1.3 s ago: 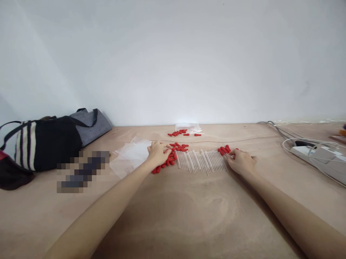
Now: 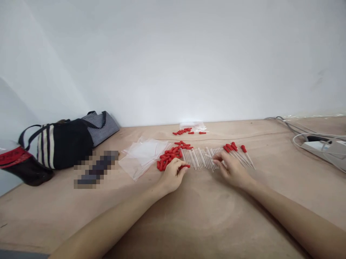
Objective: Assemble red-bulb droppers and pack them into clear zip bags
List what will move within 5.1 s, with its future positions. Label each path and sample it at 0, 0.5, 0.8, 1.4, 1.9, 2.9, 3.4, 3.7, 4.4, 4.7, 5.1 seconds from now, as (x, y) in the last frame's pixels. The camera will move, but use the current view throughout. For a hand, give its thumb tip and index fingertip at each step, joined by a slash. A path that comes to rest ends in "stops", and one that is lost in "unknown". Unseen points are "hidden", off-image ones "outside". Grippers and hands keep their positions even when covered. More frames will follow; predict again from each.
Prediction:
red rubber bulb: (185, 166) (186, 168) (184, 170) (185, 174) (187, 177) (190, 177) (236, 142) (235, 145) hidden hidden hidden
clear glass dropper tube: (215, 161) (198, 169) (196, 172) (197, 174) (197, 176) (198, 176) (243, 150) (241, 154) hidden hidden hidden
left hand: (185, 169)/(189, 168) (187, 171)/(190, 169) (188, 172)/(190, 171) (189, 175)/(191, 176) (191, 177)/(192, 179) (193, 177)/(193, 180) (181, 168)/(181, 156) (180, 168)/(181, 159) (182, 140)/(181, 138) (182, 141)/(181, 139) (183, 136)/(187, 135)
right hand: (216, 161)/(214, 162) (206, 172)/(197, 170) (202, 175)/(198, 176) (205, 174)/(198, 177) (202, 176)/(198, 179) (201, 175)/(200, 181) (239, 149)/(240, 155) (240, 153)/(241, 158) (229, 154)/(230, 158) (226, 154)/(227, 157) (229, 155)/(230, 161)

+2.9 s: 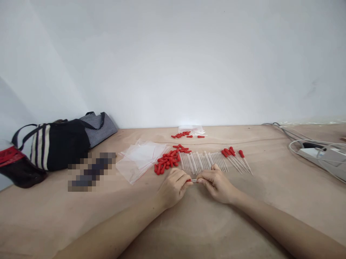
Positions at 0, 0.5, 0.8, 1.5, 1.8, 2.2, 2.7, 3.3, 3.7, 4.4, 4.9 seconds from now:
red rubber bulb: (188, 181) (234, 147) (233, 150) hidden hidden hidden hidden hidden hidden hidden hidden
clear glass dropper tube: (196, 181) (241, 155) (240, 159) hidden hidden hidden hidden hidden hidden hidden hidden
red rubber bulb: hidden hidden hidden (178, 143) (177, 143) (178, 140) (183, 173) (180, 173) (180, 173) (182, 179) (183, 181)
clear glass dropper tube: hidden hidden hidden hidden hidden (225, 163) (225, 162) (194, 171) (192, 173) (194, 178) (194, 180)
left hand: (191, 182)/(191, 185) (179, 172)/(179, 160) (178, 173)/(179, 163) (180, 144)/(180, 141) (180, 145)/(180, 143) (182, 139)/(186, 138) (185, 179)/(182, 174) (184, 176)/(186, 175) (184, 176)/(186, 173) (186, 181)/(188, 181) (187, 181)/(188, 182)
right hand: (199, 180)/(198, 186) (237, 154)/(238, 160) (238, 158)/(239, 163) (227, 159)/(228, 163) (225, 159)/(226, 162) (227, 160)/(228, 166) (228, 161)/(228, 165) (209, 176)/(196, 171) (204, 179)/(192, 174) (208, 179)/(195, 180) (202, 180)/(194, 182)

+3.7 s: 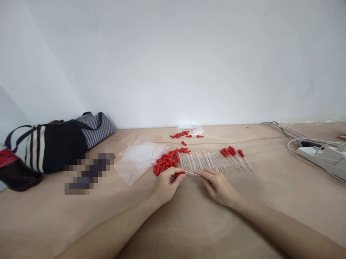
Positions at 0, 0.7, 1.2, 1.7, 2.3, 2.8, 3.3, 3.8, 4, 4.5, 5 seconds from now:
red rubber bulb: (180, 173) (181, 179) (182, 181) (183, 184) (185, 179) (232, 150) (233, 150) hidden hidden hidden hidden
clear glass dropper tube: (192, 173) (193, 178) (194, 180) (194, 182) (197, 179) (239, 158) (239, 159) hidden hidden hidden hidden
red rubber bulb: (184, 143) (184, 143) (184, 143) (184, 143) (184, 143) (184, 143) (184, 143) (185, 142) (185, 148) (184, 179) (185, 171)
clear glass dropper tube: hidden hidden hidden hidden hidden hidden hidden hidden hidden (222, 161) (210, 162)
left hand: (184, 176)/(186, 174) (186, 181)/(187, 181) (187, 182)/(188, 183) (189, 184)/(188, 186) (191, 184)/(189, 179) (180, 179)/(183, 169) (179, 171)/(181, 168) (187, 137)/(185, 136) (190, 137)/(187, 135) (188, 181)/(186, 179) (184, 176)/(190, 171)
right hand: (204, 179)/(192, 174) (208, 179)/(194, 180) (202, 181)/(193, 182) (199, 181)/(195, 186) (201, 178)/(198, 183) (236, 155)/(238, 163) (231, 157)/(234, 160) (220, 160)/(224, 165) (221, 160)/(223, 166) (222, 160)/(222, 165) (214, 166)/(212, 166)

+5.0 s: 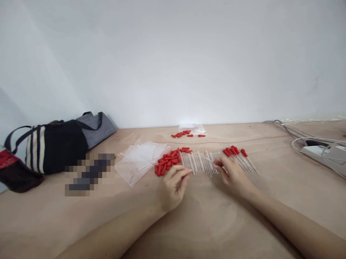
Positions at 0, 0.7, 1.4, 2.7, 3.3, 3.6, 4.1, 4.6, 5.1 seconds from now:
red rubber bulb: (187, 173) (187, 174) (186, 172) (187, 176) (188, 178) (188, 177) (235, 147) (235, 149) (236, 150)
clear glass dropper tube: (212, 162) (199, 173) (197, 174) (198, 175) (199, 178) (200, 178) (244, 155) (243, 159) (242, 159)
left hand: (186, 177)/(192, 171) (192, 177)/(188, 174) (192, 175)/(191, 173) (191, 180)/(191, 171) (192, 181)/(194, 169) (191, 183)/(189, 165) (180, 176)/(186, 178) (182, 178)/(185, 175) (177, 176)/(180, 177)
right hand: (217, 166)/(214, 166) (207, 175)/(202, 176) (203, 177)/(198, 179) (205, 176)/(200, 177) (203, 178)/(198, 181) (205, 180)/(199, 182) (244, 156)/(242, 160) (240, 158)/(242, 160) (234, 156)/(235, 158)

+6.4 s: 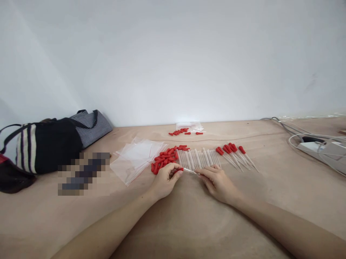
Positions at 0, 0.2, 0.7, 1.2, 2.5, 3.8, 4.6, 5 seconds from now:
red rubber bulb: (178, 170) (179, 170) (179, 175) (182, 180) (231, 146) hidden hidden hidden
clear glass dropper tube: (191, 171) (191, 172) (191, 176) (193, 178) (236, 155) hidden hidden hidden
clear glass dropper tube: hidden hidden hidden hidden hidden (218, 158) (197, 171) (196, 175)
left hand: (182, 172)/(183, 170) (182, 172)/(183, 171) (183, 175)/(183, 176) (187, 180)/(187, 181) (173, 169)/(174, 167) (183, 175)/(185, 177) (185, 175)/(186, 176) (185, 174)/(185, 174)
right hand: (202, 176)/(193, 175) (201, 177)/(193, 175) (199, 180)/(195, 183) (199, 179)/(196, 183) (231, 152)/(233, 161) (218, 151)/(221, 162) (206, 175)/(199, 175) (202, 179)/(197, 182)

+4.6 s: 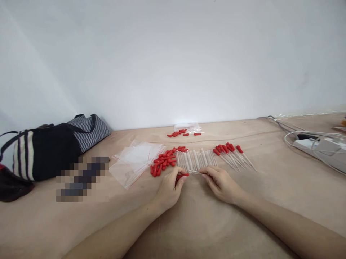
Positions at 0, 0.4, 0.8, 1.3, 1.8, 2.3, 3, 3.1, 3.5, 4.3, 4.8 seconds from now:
red rubber bulb: (184, 175) (182, 174) (181, 176) (183, 178) (182, 183) (182, 181) (225, 149) (225, 149) hidden hidden hidden
clear glass dropper tube: (196, 172) (195, 176) (194, 177) (196, 177) (195, 181) (194, 181) (230, 157) (230, 157) hidden hidden hidden
red rubber bulb: hidden hidden hidden hidden hidden hidden hidden hidden (165, 165) (171, 165) (179, 172)
clear glass dropper tube: hidden hidden hidden hidden hidden hidden hidden hidden (215, 160) (209, 154) (194, 172)
left hand: (184, 177)/(186, 178) (184, 176)/(184, 176) (185, 177)/(186, 176) (187, 180)/(189, 177) (189, 184)/(189, 183) (191, 186)/(188, 171) (175, 175)/(176, 171) (175, 175)/(176, 172) (171, 166)/(171, 163) (175, 162)/(175, 164) (182, 173)/(179, 172)
right hand: (205, 176)/(198, 177) (201, 180)/(196, 183) (200, 181)/(196, 183) (204, 178)/(199, 180) (200, 180)/(197, 185) (197, 180)/(198, 189) (225, 155)/(228, 163) (224, 155)/(228, 159) (213, 157)/(219, 165) (213, 158)/(213, 162) (201, 175)/(196, 177)

